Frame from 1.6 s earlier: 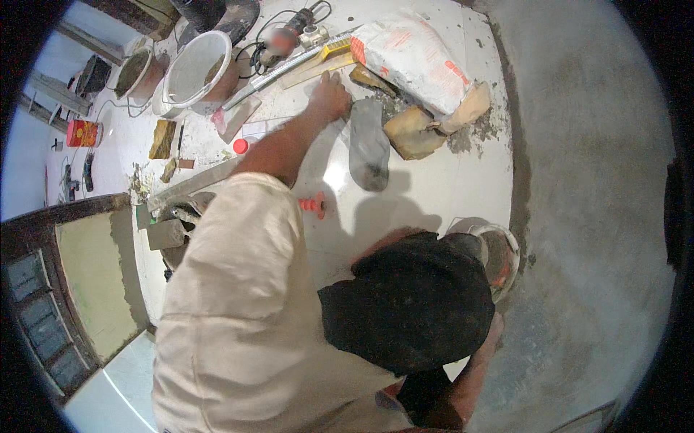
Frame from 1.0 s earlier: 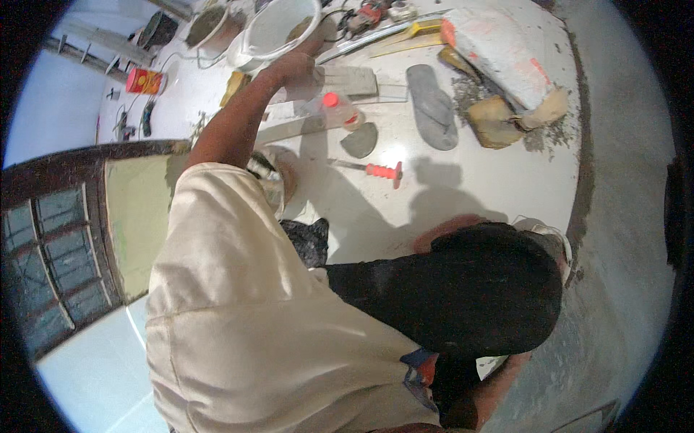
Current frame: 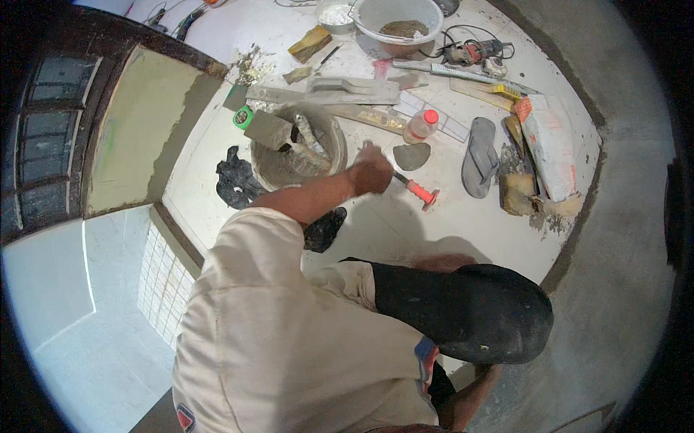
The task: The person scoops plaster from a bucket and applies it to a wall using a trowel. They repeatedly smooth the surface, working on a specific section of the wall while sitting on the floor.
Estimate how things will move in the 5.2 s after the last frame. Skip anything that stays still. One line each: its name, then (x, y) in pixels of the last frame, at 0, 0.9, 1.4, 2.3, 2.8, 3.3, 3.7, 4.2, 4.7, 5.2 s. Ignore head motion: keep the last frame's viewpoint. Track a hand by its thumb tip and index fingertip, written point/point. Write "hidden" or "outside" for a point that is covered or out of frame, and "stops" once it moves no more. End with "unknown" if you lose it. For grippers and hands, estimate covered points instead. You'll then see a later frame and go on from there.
grey plastering float: (352, 90) (352, 90) (352, 90) (352, 90) (354, 102) (366, 133) stops
mortar bucket with tools inside: (298, 149) (269, 149) (232, 151) stops
crumpled black rag: (282, 208) (282, 208) (280, 224) (315, 208) stops
cement-stained spirit level: (347, 111) (347, 111) (347, 111) (347, 111) (329, 109) (327, 135) stops
pinkish plastic sheet: (397, 76) (397, 76) (397, 76) (397, 76) (397, 76) (397, 76) (396, 83) (359, 90) (563, 206) (526, 267)
left hand: (374, 181)/(372, 173) (318, 188)/(314, 179) (316, 245)/(327, 221) (384, 113)/(377, 106) (361, 110)/(351, 84) (372, 92)/(364, 67) (377, 96)/(370, 62) (337, 86)/(331, 87) (543, 189)/(553, 190) (477, 171)/(482, 162)
right hand: (492, 342)/(492, 344) (495, 333)/(496, 335) (493, 337)/(494, 339) (488, 338)/(489, 340) (479, 350)/(480, 353) (481, 357)/(482, 361) (483, 362)/(484, 366) (492, 362)/(494, 366) (554, 287)/(576, 278) (518, 286)/(515, 288)

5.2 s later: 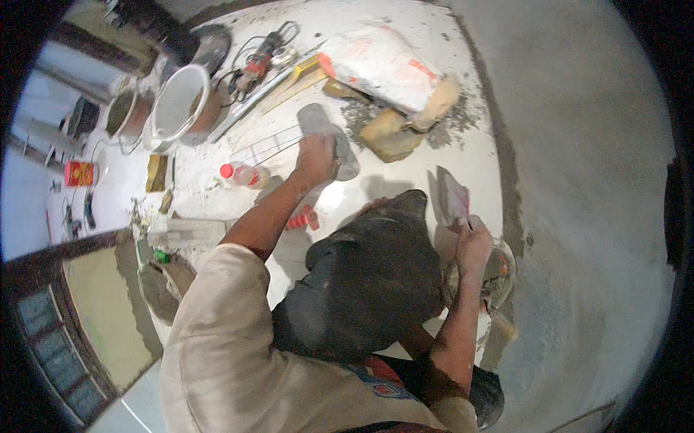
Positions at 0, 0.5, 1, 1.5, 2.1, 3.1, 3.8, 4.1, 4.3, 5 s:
cement-stained spirit level: (190, 238) (190, 238) (190, 238) (190, 241) (176, 246) stops
pinkish plastic sheet: (454, 198) (460, 193) (449, 185) (447, 184) (455, 189) (461, 194) (469, 192) (460, 191) stops
grey flip-flop: (329, 142) (323, 183) (316, 190) stops
chisel with orange handle: (294, 222) (294, 222) (272, 247) (243, 274) (216, 277) stops
plastic bottle with red cap: (245, 174) (245, 174) (245, 174) (245, 174) (240, 177) (166, 212) stops
white grid-patterned tile strip: (269, 146) (269, 146) (269, 146) (269, 146) (269, 146) (269, 146) (276, 158) (226, 225) (213, 242) (209, 251)
rounded grey sponge piece: (268, 189) (268, 189) (268, 189) (268, 189) (268, 189) (268, 189) (268, 189) (268, 189) (268, 189) (267, 224)
left hand: (339, 155)/(336, 143) (330, 199)/(328, 189) (306, 241)/(306, 229) (264, 226)/(258, 211) (264, 175)/(241, 166) (230, 186)/(227, 185) (273, 164)/(278, 154) (225, 225)/(228, 217) (218, 239)/(218, 232) (274, 238)/(267, 205)
right hand: (463, 221)/(464, 223) (466, 218)/(467, 222) (462, 217)/(464, 222) (466, 219)/(469, 223) (464, 217)/(467, 226) (470, 220)/(472, 230) (478, 226)/(482, 231) (471, 221)/(475, 229) stops

